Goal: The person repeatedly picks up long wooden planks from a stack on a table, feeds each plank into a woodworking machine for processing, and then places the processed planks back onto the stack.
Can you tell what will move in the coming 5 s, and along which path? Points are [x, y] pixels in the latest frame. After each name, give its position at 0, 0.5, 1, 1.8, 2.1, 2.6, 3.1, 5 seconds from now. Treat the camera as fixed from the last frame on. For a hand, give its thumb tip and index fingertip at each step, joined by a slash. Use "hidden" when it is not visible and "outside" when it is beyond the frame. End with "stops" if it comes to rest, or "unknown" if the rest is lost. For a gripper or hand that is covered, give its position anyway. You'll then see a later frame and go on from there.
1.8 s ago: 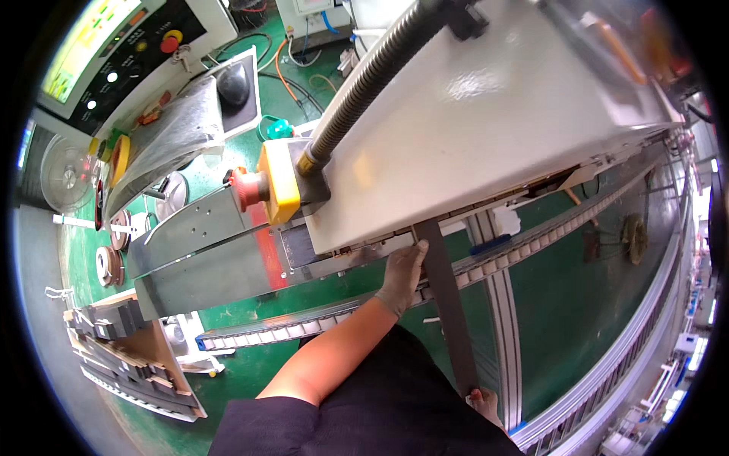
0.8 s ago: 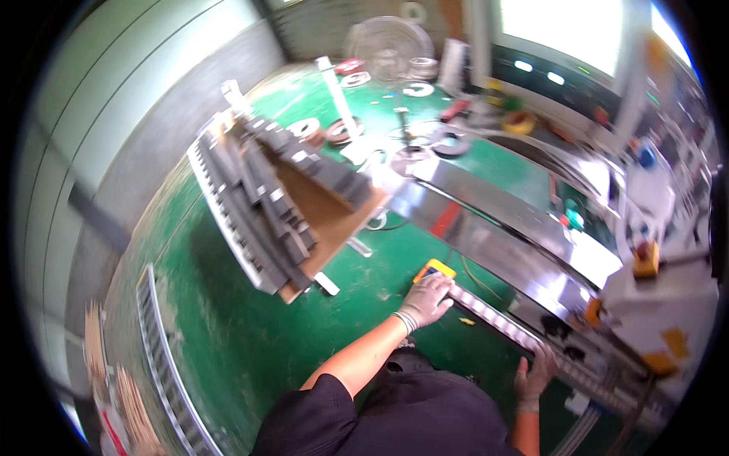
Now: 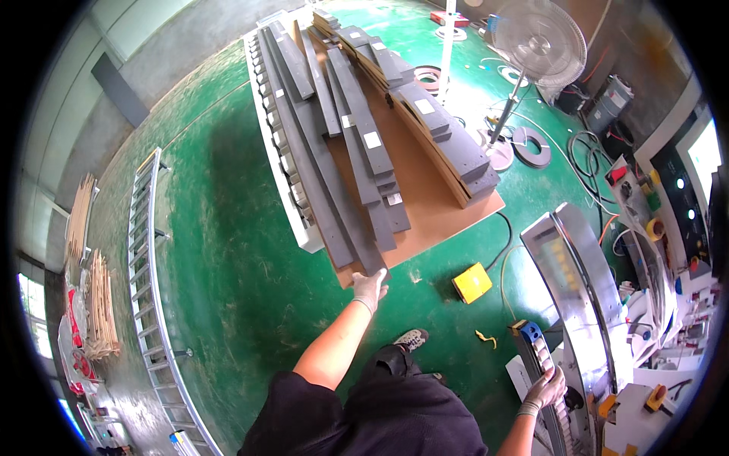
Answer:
long dark grey plank: [314, 162] [316, 166] [347, 211] [328, 379] outside hidden outside [576, 433]
left hand: [383, 268]/[367, 272] [375, 285]/[373, 287] [409, 405]/[414, 393] [350, 269]/[365, 274] [385, 349]/[402, 355] [431, 452]/[435, 455] outside [568, 376]/[560, 375]
right hand: [553, 368]/[558, 369] [553, 368]/[559, 366] [414, 347]/[420, 344] outside outside outside outside outside

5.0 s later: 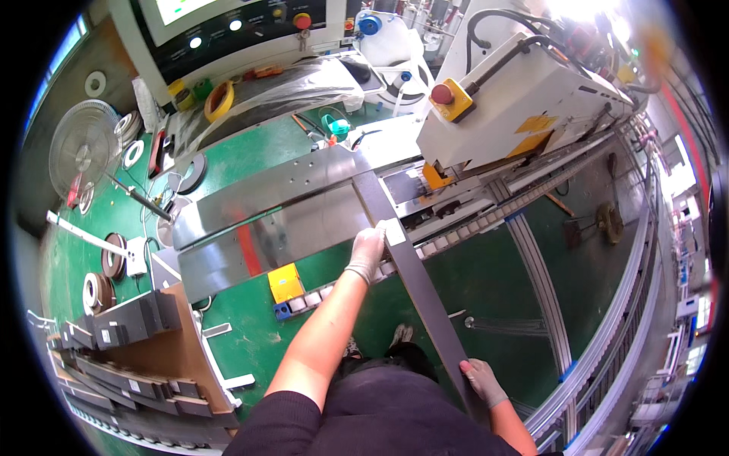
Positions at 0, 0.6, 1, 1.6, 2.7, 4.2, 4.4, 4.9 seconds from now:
long dark grey plank: [424, 299] [434, 262] [465, 256] [531, 224] hidden hidden hidden [651, 242]
long dark grey plank: hidden hidden hidden hidden [172, 430] [215, 438] [241, 431] [314, 435]
left hand: [383, 230]/[381, 235] [409, 224]/[414, 243] [437, 212]/[434, 229] [479, 187]/[480, 198] [239, 427]/[251, 427] [337, 403]/[343, 391] [278, 424]/[280, 414] [270, 447]/[274, 435]
right hand: [462, 364]/[467, 374] [481, 365]/[487, 376] [504, 345]/[509, 357] [540, 286]/[541, 289] [297, 303]/[279, 275] [387, 408]/[353, 390] [459, 387]/[433, 366] [537, 361]/[541, 313]

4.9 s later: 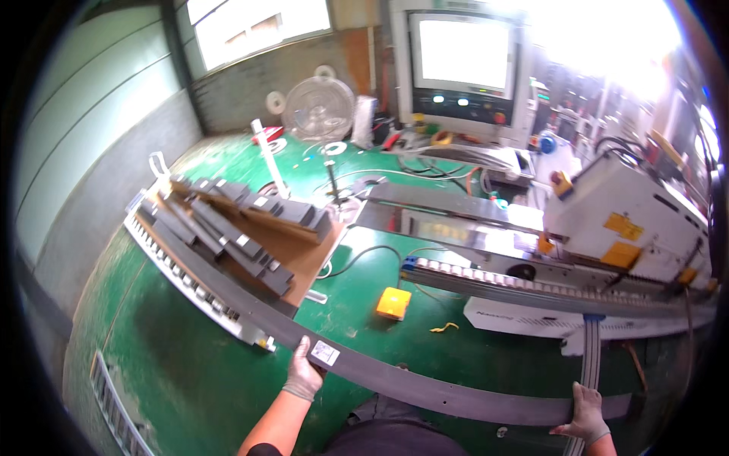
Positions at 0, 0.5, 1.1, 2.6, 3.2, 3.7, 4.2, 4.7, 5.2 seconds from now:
long dark grey plank: [339, 361] [397, 345] [454, 433] [503, 319] [521, 286] [534, 283] [573, 290] [599, 323] [625, 294]
left hand: [303, 336]/[314, 335] [363, 305]/[380, 306] [448, 365]/[454, 367] [469, 274]/[467, 274] [506, 272]/[504, 278] [521, 275]/[515, 287] [557, 273]/[555, 284] [577, 291]/[574, 296] [461, 304]/[455, 282]
right hand: [550, 434]/[576, 385] outside outside [501, 390]/[496, 406] [506, 396]/[500, 413] [526, 397]/[519, 417] [556, 399]/[549, 412] [597, 382]/[597, 386] [539, 301]/[541, 295]

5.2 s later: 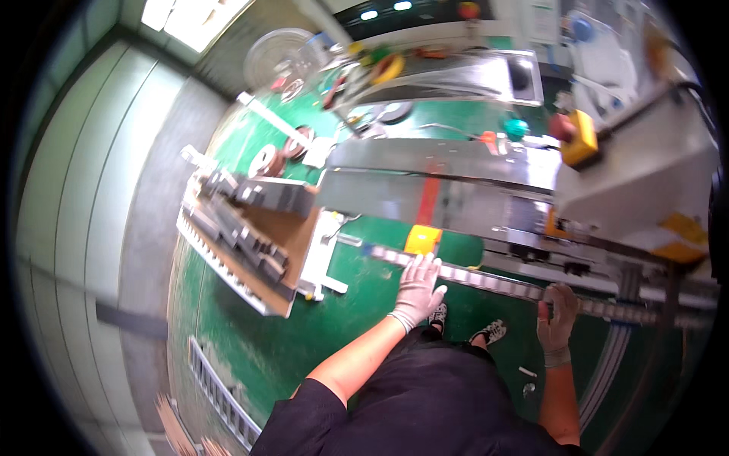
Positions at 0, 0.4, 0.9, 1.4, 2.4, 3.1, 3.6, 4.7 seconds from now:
long dark grey plank: hidden [243, 266] [243, 266] [243, 266] [243, 266] [249, 272] [259, 277] [294, 347]
short grey board with white label: [250, 198] [250, 198] [258, 199] [260, 217] [254, 196] stops
left hand: [443, 290]/[435, 262] [320, 287]/[324, 286] [263, 204]/[267, 212] [281, 233]/[283, 230] [265, 228]/[269, 231] [301, 296]/[287, 294] [333, 336]/[334, 337] [264, 325]/[279, 319]
right hand: [543, 303]/[550, 291] [480, 272]/[489, 269] [440, 251]/[455, 259] [443, 253]/[460, 263] [447, 254]/[462, 262] [441, 245]/[453, 246] [353, 335]/[351, 305] outside

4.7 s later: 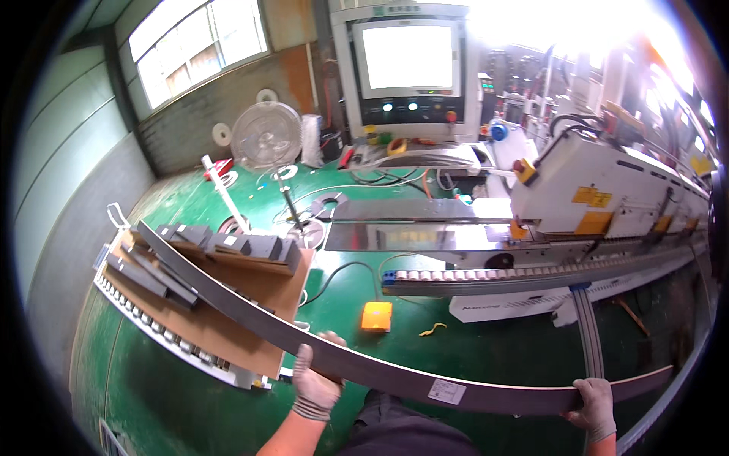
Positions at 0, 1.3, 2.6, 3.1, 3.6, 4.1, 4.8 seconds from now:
long dark grey plank: [347, 365] [460, 391] [488, 287] [494, 273] [521, 275] [565, 280] [594, 246]
left hand: [304, 345]/[321, 337] [449, 399]/[448, 413] [475, 267]/[472, 275] [481, 266]/[478, 277] [508, 262]/[503, 275] [540, 267]/[538, 281] [420, 332]/[411, 318]

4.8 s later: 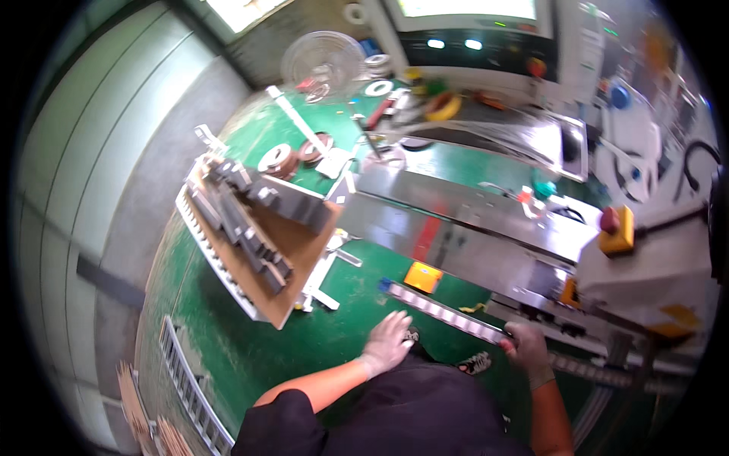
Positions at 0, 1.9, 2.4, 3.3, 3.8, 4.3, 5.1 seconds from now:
narrow grey plank with drilled holes: hidden [218, 219] [218, 219] [218, 219] [204, 218] [204, 228] [216, 235]
left hand: [409, 350]/[409, 330] [274, 396]/[283, 397] [263, 401]/[272, 405] [240, 358]/[245, 360] [222, 267]/[229, 266] [222, 239]/[228, 237] [215, 234]/[219, 240]
right hand: [504, 343]/[513, 329] [413, 400]/[414, 397] [348, 406]/[353, 405] [256, 284]/[256, 287] [249, 255]/[250, 256] [240, 298]/[249, 299] [243, 256]/[247, 261]

